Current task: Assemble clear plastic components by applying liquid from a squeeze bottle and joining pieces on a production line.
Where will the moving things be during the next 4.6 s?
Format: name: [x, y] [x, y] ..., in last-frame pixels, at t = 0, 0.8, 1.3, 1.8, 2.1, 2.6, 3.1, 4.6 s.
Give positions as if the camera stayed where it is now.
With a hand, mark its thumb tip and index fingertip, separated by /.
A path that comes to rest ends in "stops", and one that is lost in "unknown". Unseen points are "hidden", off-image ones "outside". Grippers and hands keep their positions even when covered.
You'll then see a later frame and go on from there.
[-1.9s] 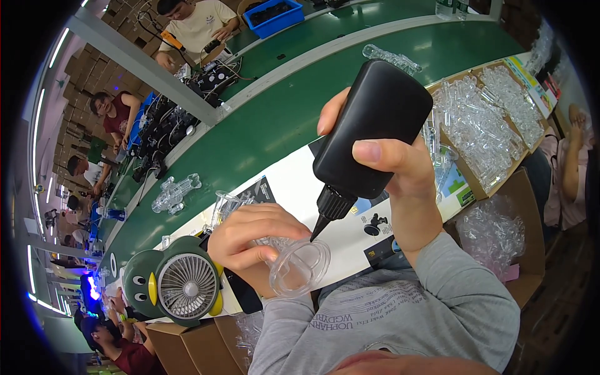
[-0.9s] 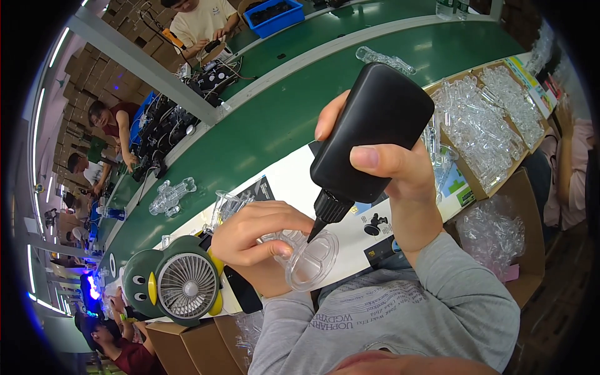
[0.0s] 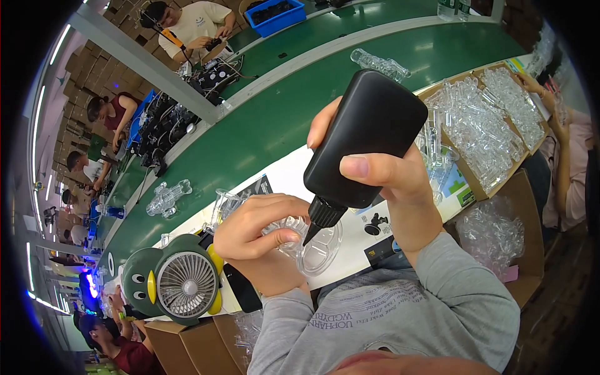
black squeeze bottle: [364, 142] [327, 101] [300, 176] [294, 185] stops
clear flanged plastic tube: [309, 244] [206, 175] [203, 159] [313, 112] [383, 74] [332, 73] [265, 153] [286, 197]
clear plastic body with side tubes: [382, 66] [382, 66] [382, 66] [382, 66] [382, 66] [263, 90] [198, 138] [216, 211]
left hand: [299, 242]/[307, 216] [196, 178]/[199, 153] [199, 168]/[182, 143] [275, 139]/[243, 106] [236, 145]/[215, 116] [208, 134]/[203, 118] [177, 160]/[190, 142] [144, 256]/[131, 207]
right hand: [352, 168]/[328, 120] [302, 119]/[304, 90] [308, 168]/[289, 166] [307, 111]/[307, 93] [368, 64]/[371, 66] [323, 69]/[317, 70] [276, 175]/[255, 143] [296, 223]/[275, 178]

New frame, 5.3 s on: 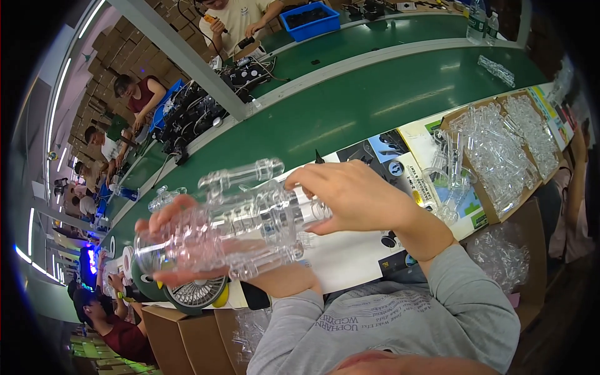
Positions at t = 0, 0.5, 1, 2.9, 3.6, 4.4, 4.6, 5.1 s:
clear flanged plastic tube: [306, 210] [294, 234] [284, 251] [290, 263] [296, 221] [364, 107] stops
clear plastic body with side tubes: [230, 232] [230, 263] [233, 296] [238, 313] [225, 261] [332, 112] [333, 111] [327, 109]
left hand: [156, 292]/[135, 229] [170, 334]/[131, 279] outside/[143, 324] outside/[162, 351] [168, 337]/[134, 285] [169, 328]/[162, 327] [170, 330]/[162, 329] [167, 335]/[160, 337]
right hand: [312, 226]/[292, 188] [302, 238]/[285, 218] [299, 256]/[280, 240] [305, 263]/[285, 254] [300, 234]/[286, 205] [367, 122]/[366, 107] [367, 118]/[362, 99] [365, 112]/[349, 92]

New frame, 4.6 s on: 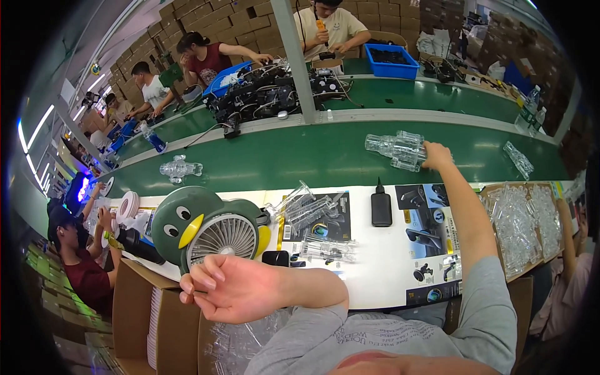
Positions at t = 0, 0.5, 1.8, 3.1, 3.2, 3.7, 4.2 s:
black squeeze bottle: [381, 208] [381, 208] [381, 208] [382, 208] [384, 206] [483, 156] [503, 179]
clear plastic body with side tubes: [399, 150] [402, 147] [382, 151] stops
clear flanged plastic tube: hidden hidden [478, 215] [341, 144] [340, 143] [356, 144] [374, 150]
left hand: [195, 300]/[184, 295] [194, 305]/[184, 304] [253, 222]/[258, 215] [366, 162]/[338, 129] [364, 157]/[335, 127] [378, 155]/[352, 131] [397, 162]/[379, 133]
right hand: [424, 168]/[424, 150] [429, 161]/[423, 140] [484, 196]/[488, 195] [390, 212]/[376, 210] [395, 210]/[379, 203] [481, 153]/[485, 135] [507, 178]/[506, 155]

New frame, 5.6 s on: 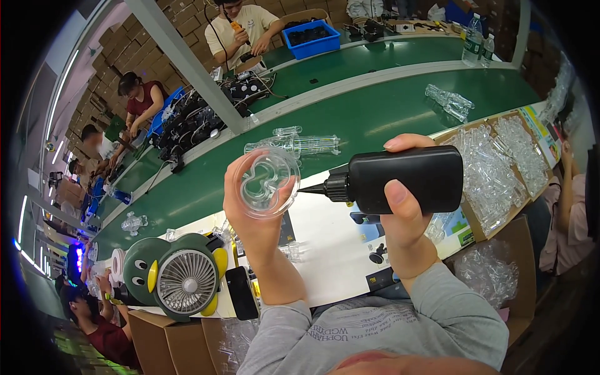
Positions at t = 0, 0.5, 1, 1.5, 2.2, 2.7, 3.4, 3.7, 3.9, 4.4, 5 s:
black squeeze bottle: [399, 181] [406, 174] [410, 169] [412, 169] [415, 168] [417, 163] [413, 164] [407, 165] [406, 166] [405, 168] [404, 170]
clear flanged plastic tube: [268, 184] [271, 187] [275, 191] [282, 196] [279, 203] [282, 204] [284, 210] [282, 219] [285, 224] [291, 238] [296, 243]
left hand: [296, 176]/[259, 154] [296, 180]/[261, 158] [300, 185]/[268, 163] [309, 198]/[278, 167] [307, 218]/[273, 178] [300, 227]/[263, 176] [270, 220]/[270, 177] [267, 221]/[279, 186] [269, 222]/[286, 190] [275, 236]/[299, 209] [283, 234]/[305, 217]
right hand: [386, 189]/[392, 140] [396, 179]/[405, 132] [400, 171]/[407, 129] unknown

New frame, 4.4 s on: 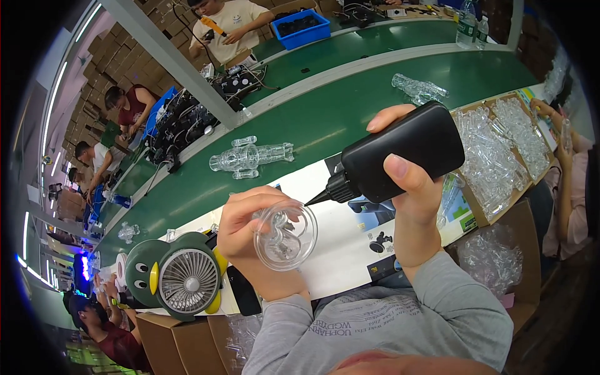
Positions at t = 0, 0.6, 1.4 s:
clear flanged plastic tube: [283, 233] [289, 238] [298, 238]
left hand: [266, 232]/[291, 202] [275, 230]/[298, 210] [288, 231]/[305, 213]
right hand: [388, 162]/[387, 116] [386, 167]/[383, 124] [385, 170]/[378, 130]

